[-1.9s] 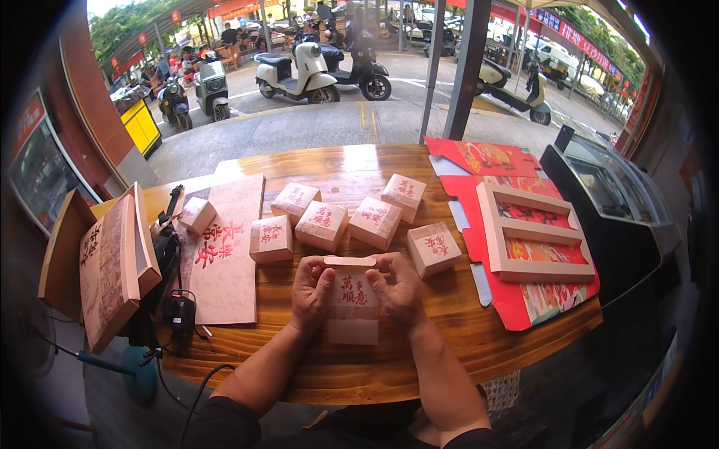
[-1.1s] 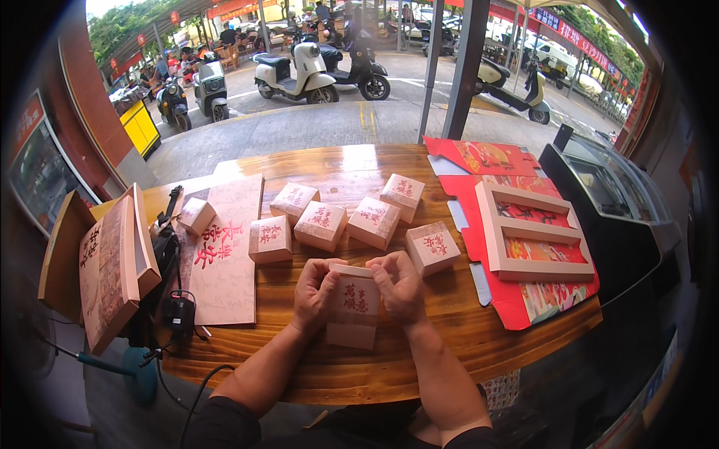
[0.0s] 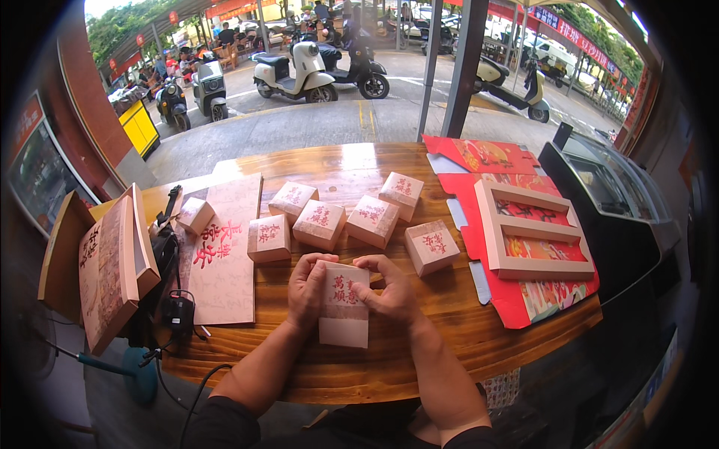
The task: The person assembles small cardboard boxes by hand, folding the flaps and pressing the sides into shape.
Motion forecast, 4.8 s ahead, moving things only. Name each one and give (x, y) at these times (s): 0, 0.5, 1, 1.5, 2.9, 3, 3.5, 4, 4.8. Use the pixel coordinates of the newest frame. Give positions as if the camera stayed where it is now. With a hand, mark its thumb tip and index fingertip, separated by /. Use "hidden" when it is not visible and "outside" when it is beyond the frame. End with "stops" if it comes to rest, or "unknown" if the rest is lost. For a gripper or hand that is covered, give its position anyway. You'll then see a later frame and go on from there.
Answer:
small pink cardboard box with red characters: (345, 295) (349, 294) (371, 284) (358, 264) (351, 282) stops
left hand: (320, 262)/(330, 258) (320, 263)/(337, 263) (348, 291)/(346, 251) (346, 287)/(339, 254) (339, 279)/(334, 258) (342, 281)/(334, 260) (338, 278)/(325, 256) (335, 272)/(337, 259) (337, 277)/(339, 268)
right hand: (355, 285)/(358, 264) (359, 275)/(359, 266) (387, 255)/(374, 259) (394, 254)/(379, 241) (362, 278)/(370, 259) (365, 275)/(371, 262) (361, 277)/(369, 268) (359, 285)/(369, 267) (359, 288)/(368, 269)

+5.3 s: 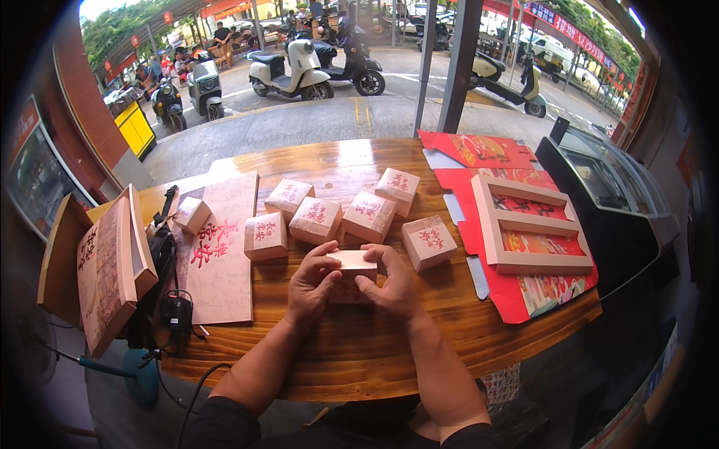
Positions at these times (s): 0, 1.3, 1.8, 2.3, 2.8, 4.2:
small pink cardboard box with red characters: (352, 275) (367, 270) (361, 272) (350, 268) (353, 270) (341, 270)
left hand: (338, 274)/(340, 264) (338, 281)/(340, 245) (352, 288)/(341, 249) (337, 284)/(335, 246) (340, 285)/(338, 250) (333, 274)/(325, 246)
right hand: (359, 279)/(367, 255) (383, 250)/(377, 244) (389, 246)/(380, 236) (356, 282)/(364, 246) (363, 272)/(364, 249) (361, 270)/(365, 246)

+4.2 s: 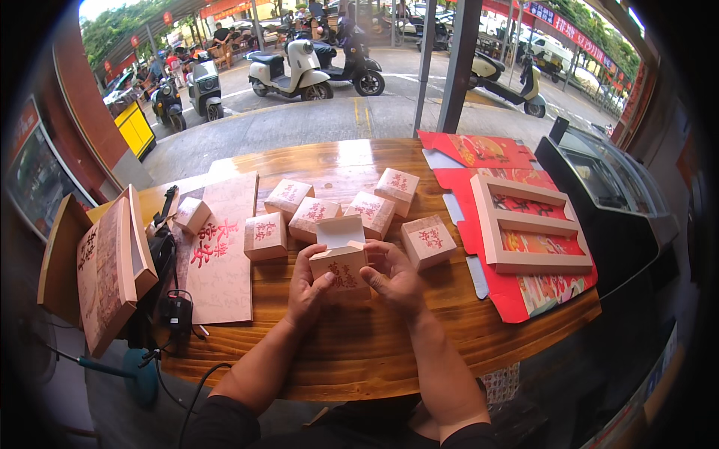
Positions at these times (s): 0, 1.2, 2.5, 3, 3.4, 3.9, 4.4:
small pink cardboard box with red characters: (340, 269) (345, 276) (337, 273) (328, 258) (335, 256) (337, 256) (348, 265)
left hand: (333, 274)/(324, 246) (318, 268)/(331, 263) (314, 262)/(323, 257) (303, 260)/(306, 246) (321, 272)/(303, 239) (320, 274)/(287, 230) (305, 285)/(316, 241)
right hand: (360, 270)/(364, 246) (359, 271)/(367, 255) (354, 278)/(365, 240) (354, 274)/(363, 246) (361, 264)/(368, 247) (374, 252)/(359, 247) (385, 260)/(367, 251)

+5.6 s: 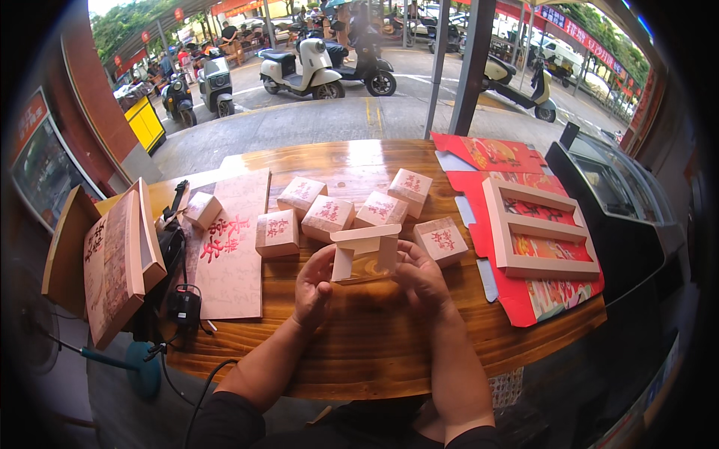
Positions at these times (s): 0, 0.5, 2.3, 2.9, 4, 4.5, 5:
small pink cardboard box with red characters: (365, 257) (361, 262) (362, 274) (374, 273) (366, 285) stops
left hand: (327, 287)/(335, 243) (331, 267)/(344, 261) (326, 260)/(354, 258) (353, 284)/(345, 239) (348, 278)/(349, 266) (347, 276)/(352, 267) (350, 277)/(351, 257)
right hand: (393, 262)/(391, 243) (393, 261)/(390, 245) (395, 251)/(393, 239) (377, 274)/(389, 227) (374, 274)/(373, 255) (387, 265)/(379, 257) (389, 263)/(392, 254)

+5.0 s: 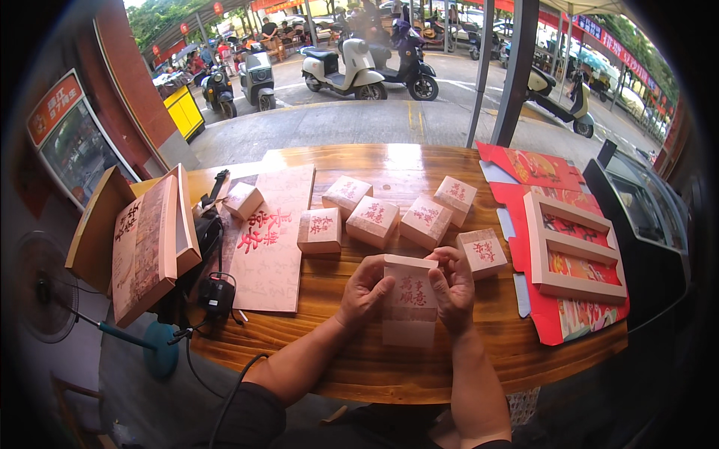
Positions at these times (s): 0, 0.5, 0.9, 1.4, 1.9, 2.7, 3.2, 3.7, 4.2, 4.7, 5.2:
small pink cardboard box with red characters: (409, 292) (409, 290) (404, 289) (402, 292) (407, 297) (425, 300) (418, 268) (405, 274) (403, 288) stops
left hand: (390, 281)/(392, 260) (398, 286)/(391, 248) (391, 277)/(387, 245) (386, 269)/(389, 251) (386, 270)/(399, 266) (409, 305)/(416, 263) (402, 290)/(396, 257) (390, 278)/(381, 241) (390, 277)/(392, 267) (393, 280)/(378, 257) (395, 280)/(388, 255)
right hand: (431, 269)/(434, 261) (433, 268)/(433, 263) (424, 272)/(427, 268) (416, 279)/(422, 268) (419, 275)/(416, 267) (436, 261)/(424, 264) (458, 258)/(437, 241) (420, 275)/(431, 248) (419, 275)/(425, 260) (420, 274)/(426, 263) (420, 278)/(425, 269)

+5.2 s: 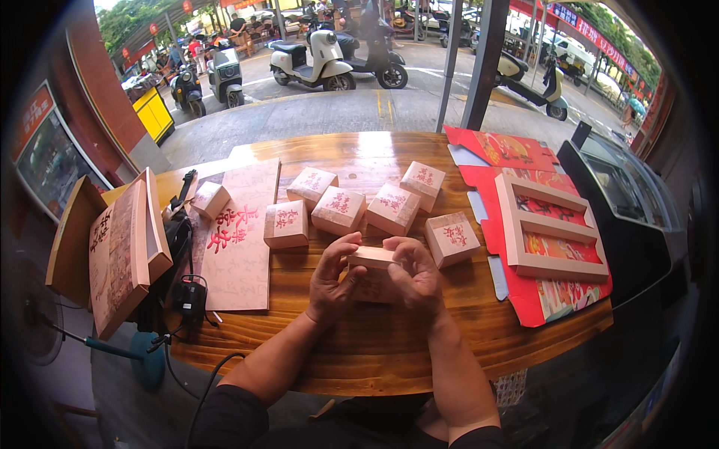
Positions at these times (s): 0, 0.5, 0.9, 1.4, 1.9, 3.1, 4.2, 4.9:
small pink cardboard box with red characters: (373, 274) (373, 273) (373, 273) (373, 275) (378, 267) (391, 274) (379, 261) (382, 259)
left hand: (364, 270)/(355, 245) (354, 263)/(359, 250) (351, 261)/(357, 252) (352, 265)/(358, 253) (372, 275)/(362, 235) (355, 273)/(369, 238) (372, 276)/(360, 237) (374, 278)/(361, 234)
right hand: (390, 266)/(394, 257) (385, 272)/(393, 258) (380, 275)/(390, 260) (384, 269)/(389, 262) (383, 273)/(391, 239) (403, 249)/(398, 246) (405, 258)/(399, 230) (390, 273)/(400, 226)

